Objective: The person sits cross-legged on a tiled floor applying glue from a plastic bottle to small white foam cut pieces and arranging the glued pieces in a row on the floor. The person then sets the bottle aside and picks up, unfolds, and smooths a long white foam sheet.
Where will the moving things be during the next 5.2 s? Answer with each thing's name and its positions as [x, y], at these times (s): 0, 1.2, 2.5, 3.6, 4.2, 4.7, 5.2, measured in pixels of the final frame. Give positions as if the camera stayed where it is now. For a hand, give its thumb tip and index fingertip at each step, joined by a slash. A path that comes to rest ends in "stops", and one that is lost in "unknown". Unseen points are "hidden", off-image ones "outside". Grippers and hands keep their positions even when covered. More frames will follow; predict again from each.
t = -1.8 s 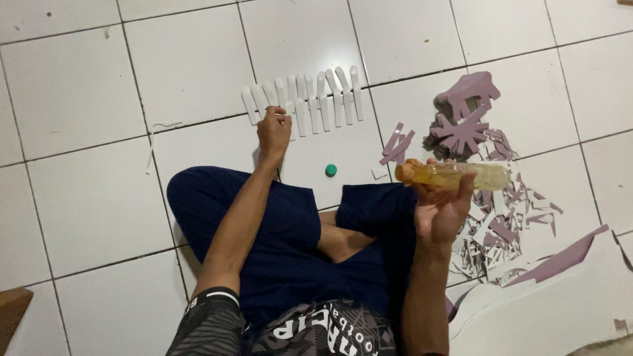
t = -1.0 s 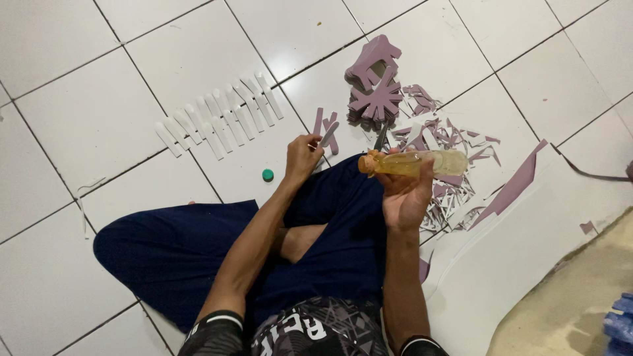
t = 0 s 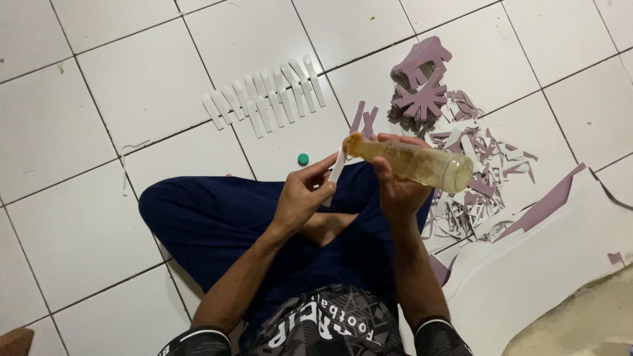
plastic bottle of yellow glue: [408, 162] [397, 139] [443, 162] [395, 145] [392, 137] [451, 153] [462, 164]
small white and mauve foam strip: [335, 173] [243, 125] stops
small white and mauve foam strip: [370, 122] [370, 122] [345, 159] [228, 117] [235, 131] stops
left hand: [334, 185]/[337, 154] [242, 128]/[233, 126] [345, 154]/[346, 143] [223, 113]/[212, 110] [220, 124]/[216, 122] [335, 142]/[336, 135] [359, 134]/[361, 131]
right hand: [376, 155]/[398, 136] [412, 134]/[390, 129] [428, 158]/[441, 142] [377, 142]/[387, 127] [393, 134]/[387, 123] [478, 154]/[449, 141] [494, 164]/[464, 151]

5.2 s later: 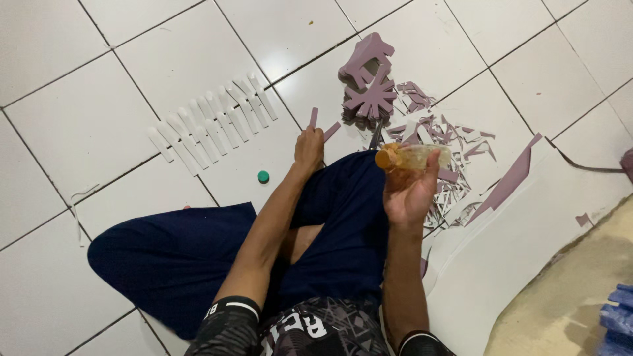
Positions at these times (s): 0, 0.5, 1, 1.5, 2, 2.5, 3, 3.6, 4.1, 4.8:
plastic bottle of yellow glue: [412, 157] [391, 156] [344, 178] [332, 180] [345, 154] [350, 145] [386, 149] [381, 156] [330, 171] [308, 176]
small white and mauve foam strip: [314, 120] [293, 160] [263, 192] [263, 197] [171, 168] [172, 163] stops
small white and mauve foam strip: [329, 133] [329, 133] [329, 133] [329, 133] [329, 133] [329, 133] [329, 133] [292, 153] [259, 190] [253, 204]
left hand: [319, 138]/[320, 135] [296, 160]/[304, 143] [272, 181]/[270, 165] [275, 189]/[274, 170] [172, 148]/[159, 146] [158, 155]/[150, 152] [293, 142]/[286, 134] [298, 147]/[301, 142] [262, 183]/[259, 170] [258, 191]/[258, 175]
right hand: [441, 153]/[412, 145] [410, 153]/[387, 143] [316, 183]/[337, 155] [301, 185]/[321, 158] [335, 152]/[337, 138] [365, 141]/[345, 135] [414, 144]/[382, 137] [410, 151]/[386, 145] [311, 174]/[324, 150] [281, 182]/[296, 156]

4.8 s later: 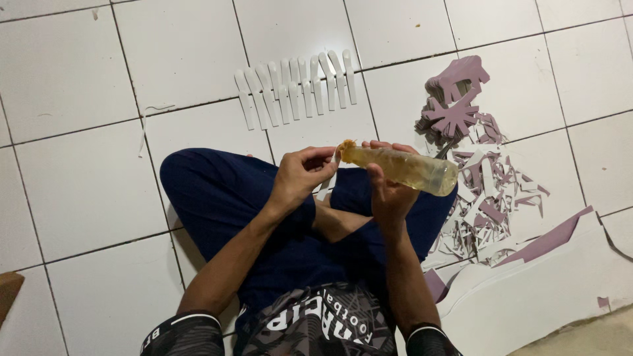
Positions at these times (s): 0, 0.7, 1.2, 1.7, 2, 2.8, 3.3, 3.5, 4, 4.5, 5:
plastic bottle of yellow glue: [400, 167] [411, 155] [439, 167] [424, 168] [419, 167] [423, 157] [438, 170] [448, 181] [436, 163] [372, 90] outside
small white and mauve foam strip: [329, 175] [231, 110] [285, 110] [349, 88] [341, 99] [345, 92] [345, 92] [345, 92] [345, 92] [345, 92] hidden
left hand: [335, 166]/[336, 151] [224, 90]/[214, 83] [288, 88]/[279, 83] [350, 67]/[341, 63] [347, 67]/[341, 65] [321, 129]/[318, 125] [343, 143]/[342, 139] [346, 148]/[345, 141] [324, 140]/[323, 134] [236, 90]/[234, 86] outside
right hand: [372, 164]/[394, 146] [402, 151]/[409, 139] [463, 166]/[438, 157] [438, 167]/[419, 159] [434, 166]/[414, 159] [446, 157]/[419, 149] [465, 175]/[434, 156] [473, 189]/[445, 169] [458, 168]/[425, 150] [396, 87]/[368, 79] outside

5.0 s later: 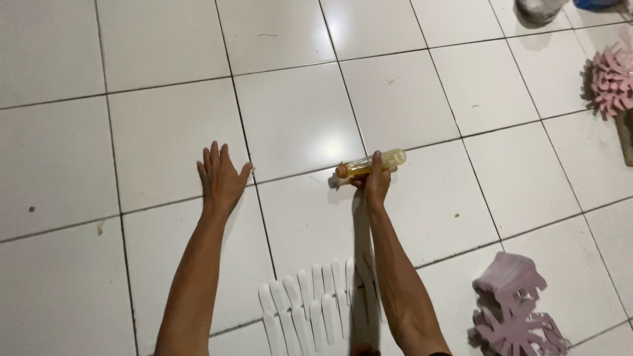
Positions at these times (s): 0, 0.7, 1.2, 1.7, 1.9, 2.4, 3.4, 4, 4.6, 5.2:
plastic bottle of yellow glue: [370, 165] [323, 120] [283, 61] [290, 74] [288, 72] outside outside outside outside outside
left hand: [249, 167]/[222, 147] [188, 125]/[173, 108] [196, 142]/[178, 123] [199, 4]/outside outside outside outside outside outside outside
right hand: [379, 149]/[366, 159] [330, 107]/[328, 122] [288, 45]/[288, 70] [293, 55]/[290, 75] [295, 49]/[293, 68] outside outside outside outside outside

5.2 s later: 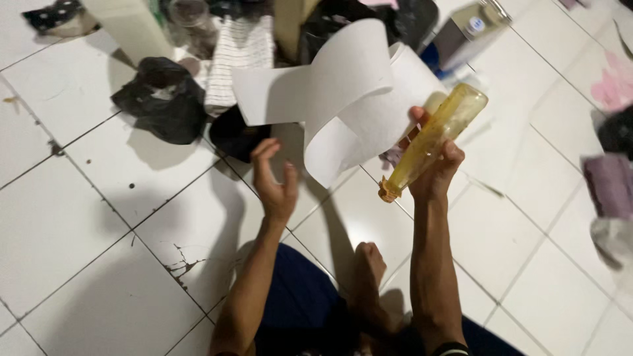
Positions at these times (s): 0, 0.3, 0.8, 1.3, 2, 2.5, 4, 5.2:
plastic bottle of yellow glue: [433, 140] [524, 282] outside outside outside outside outside outside
long curled white foam sheet: [346, 99] [438, 157] [516, 241] [555, 292] [585, 244] [526, 270] outside outside
left hand: [288, 160]/[280, 145] [413, 200]/[409, 174] [490, 260]/[481, 238] [588, 322]/[575, 301] outside [531, 262]/[525, 254] outside outside
right hand: [452, 146]/[416, 113] [508, 271]/[490, 217] [561, 355]/[548, 301] outside/[558, 329] outside outside outside outside

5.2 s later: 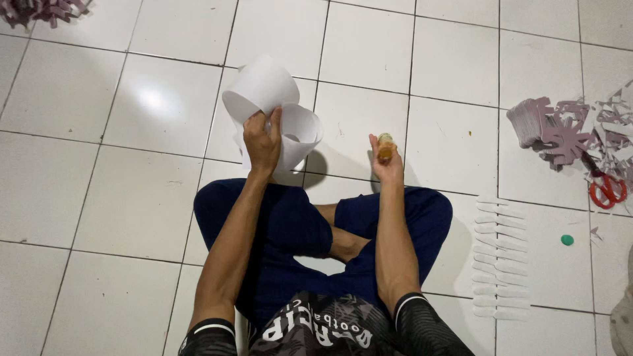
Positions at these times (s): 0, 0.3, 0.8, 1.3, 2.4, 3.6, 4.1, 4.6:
plastic bottle of yellow glue: [385, 148] [398, 143] [409, 159] stops
long curled white foam sheet: [274, 111] [287, 123] [301, 122] [283, 119] [272, 120] [250, 143] [262, 102] [257, 121]
left hand: [280, 110]/[278, 110] [290, 118]/[287, 125] [305, 120]/[301, 126] [295, 104]/[286, 112] [222, 69]/[221, 75] [140, 59]/[152, 75] [252, 64]/[269, 62] [251, 107]/[254, 102]
right hand: [394, 136]/[382, 127] [416, 130]/[405, 131] [326, 136]/[336, 117] [306, 152]/[316, 143] [344, 152]/[348, 169] [340, 197]/[341, 194] [280, 152]/[291, 123] [269, 144]/[267, 134]

